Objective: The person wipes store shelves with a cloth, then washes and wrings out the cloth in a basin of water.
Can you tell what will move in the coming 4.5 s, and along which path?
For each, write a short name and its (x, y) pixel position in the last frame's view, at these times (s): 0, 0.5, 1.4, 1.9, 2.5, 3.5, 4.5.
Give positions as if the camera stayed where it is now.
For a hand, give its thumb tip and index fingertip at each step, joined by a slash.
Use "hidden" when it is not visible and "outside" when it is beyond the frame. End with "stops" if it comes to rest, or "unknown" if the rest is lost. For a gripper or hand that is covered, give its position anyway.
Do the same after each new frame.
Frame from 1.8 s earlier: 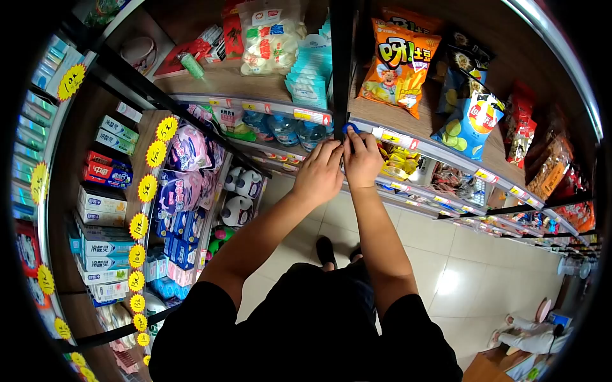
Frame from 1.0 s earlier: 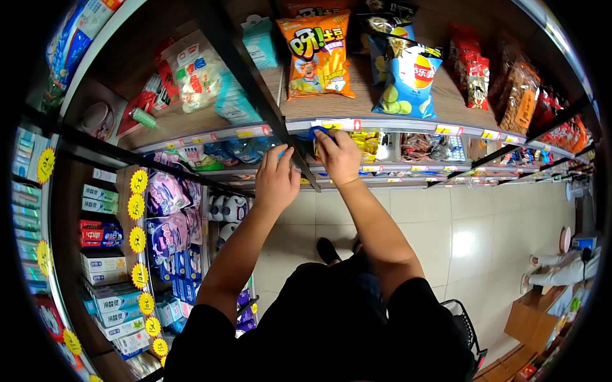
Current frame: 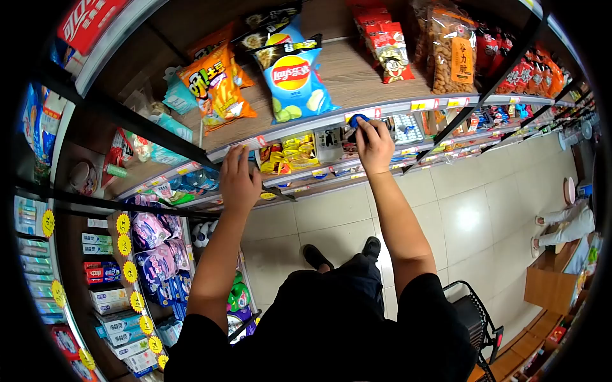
blue cloth: (358, 121) (432, 110) (467, 127) (449, 149) (417, 168) (391, 185) (384, 174)
left hand: (253, 170)/(248, 148) (259, 168)/(251, 146) (266, 166)/(255, 144) (361, 172)/(355, 154) (404, 170)/(403, 166) (384, 182)/(383, 183) (384, 183)/(381, 172)
right hand: (359, 128)/(360, 119) (433, 113)/(435, 106) (471, 124)/(473, 118) (450, 143)/(450, 139) (417, 161)/(416, 158) (398, 182)/(397, 180) (391, 181)/(387, 171)

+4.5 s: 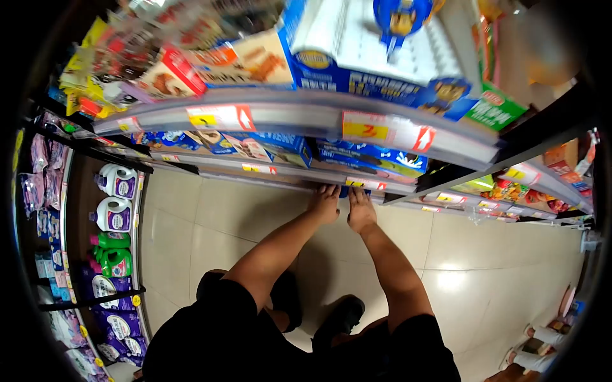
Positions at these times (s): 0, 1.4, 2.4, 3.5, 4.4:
blue cartoon lollipop: (402, 13) (412, 11) outside (339, 9) (339, 9)
left hand: (336, 209)/(339, 186) (404, 14)/outside outside outside outside
right hand: (352, 210)/(352, 188) (417, 100)/(431, 71) (418, 98)/(426, 63) (423, 93)/(430, 65) (429, 100)/(419, 67)

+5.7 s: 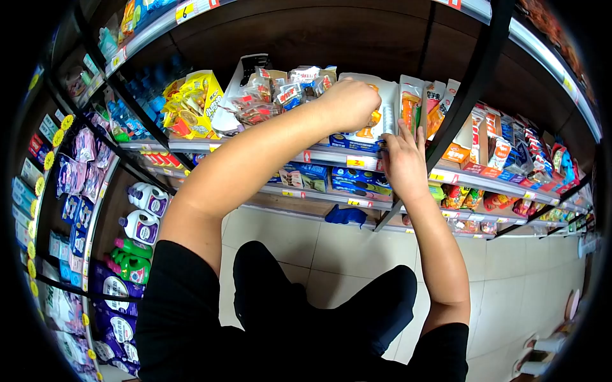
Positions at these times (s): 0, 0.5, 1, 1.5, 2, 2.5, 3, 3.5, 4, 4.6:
orange cartoon lollipop: (374, 89) (374, 89) (373, 92) (380, 77) (396, 114) (394, 125) (392, 126) (390, 124) stops
long orange snack packet: (409, 110) (409, 110) (409, 110) (409, 110) (409, 110) (409, 110) (409, 110) (409, 110) (409, 110) (418, 119)
left hand: (366, 118)/(367, 110) (362, 121)/(364, 115) (366, 90)/(370, 81) (375, 76)/(377, 70) (391, 113)/(390, 106) (388, 125)/(389, 118) (387, 127)/(387, 121) (390, 129)/(392, 120) (412, 95)/(414, 92) (423, 98)/(418, 94)
right hand: (389, 153)/(386, 137) (392, 151)/(389, 142) (389, 151)/(388, 144) (392, 147)/(389, 146) (402, 164)/(404, 150) (397, 167)/(398, 151) (394, 168)/(396, 150) (393, 175)/(395, 155) (430, 166)/(432, 160) (424, 176)/(425, 171)

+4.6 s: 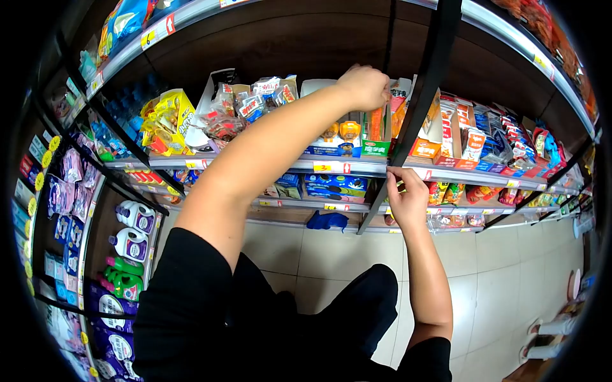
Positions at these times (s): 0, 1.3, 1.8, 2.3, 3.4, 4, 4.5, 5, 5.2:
long orange snack packet: (377, 118) (362, 95) (354, 89) (336, 84) (335, 90) stops
left hand: (384, 96)/(379, 93) (365, 77)/(362, 60) (361, 87)/(360, 63) (333, 79)/(332, 58) (327, 92)/(325, 80) (331, 83)/(322, 74) (311, 199)/(310, 194) (323, 236)/(324, 229) (328, 233)/(328, 226)
right hand: (390, 175)/(391, 170) (376, 153)/(386, 134) (360, 122)/(362, 116) (365, 118)/(362, 105) (362, 128)/(365, 114) (366, 132)/(365, 118) (352, 203)/(351, 200) (341, 248)/(341, 248) (345, 251)/(345, 250)

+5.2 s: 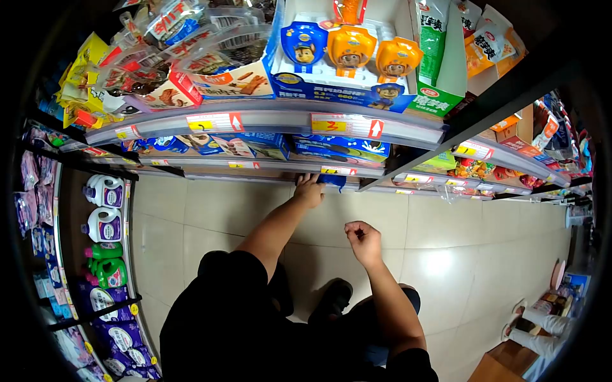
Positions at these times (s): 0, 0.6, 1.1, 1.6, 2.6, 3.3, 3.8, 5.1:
blue cloth: (331, 180) (332, 226) (323, 263) (313, 262) (334, 261) (431, 160) (364, 162) (426, 165)
left hand: (323, 194)/(323, 185) (320, 222)/(320, 214) (311, 254)/(303, 229) (300, 232)/(297, 214) (337, 262)/(337, 237) (320, 225)/(317, 201) (292, 181)/(283, 139) (185, 169)/(161, 135)
right hand: (348, 230)/(347, 228) (342, 209)/(330, 217) (347, 235)/(328, 230) (345, 246)/(362, 220) (335, 245)/(338, 230) (415, 155)/(444, 143) (363, 150)/(388, 141) (426, 155)/(446, 147)

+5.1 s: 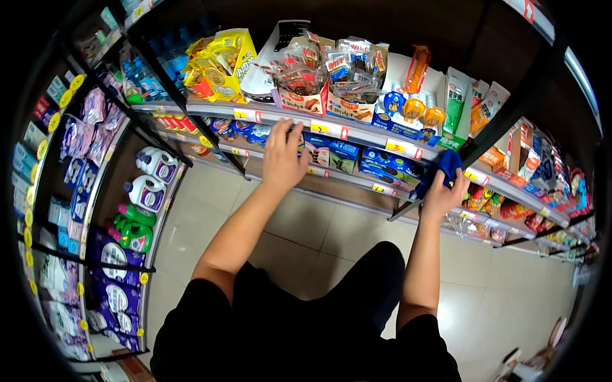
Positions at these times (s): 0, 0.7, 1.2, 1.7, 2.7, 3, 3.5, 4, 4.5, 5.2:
blue cloth: (443, 169) (345, 132) (374, 141) (299, 126) (284, 127) (264, 122) (285, 127) (292, 128) (242, 116) (261, 121)
left hand: (303, 150)/(301, 123) (290, 150)/(292, 123) (288, 147)/(289, 123) (271, 147)/(272, 122) (234, 140)/(230, 116) (235, 138)/(230, 116) (236, 141)/(231, 116) (233, 142)/(229, 118) (230, 141)/(229, 122) (195, 124)/(191, 110)
right hand: (444, 172)/(456, 168) (341, 140)/(354, 132) (371, 145)/(384, 145) (300, 131)/(307, 126) (284, 131)/(291, 124) (264, 129)/(270, 120) (287, 133)/(293, 126) (291, 130)/(298, 123) (242, 123)/(247, 115) (261, 124)/(267, 118)

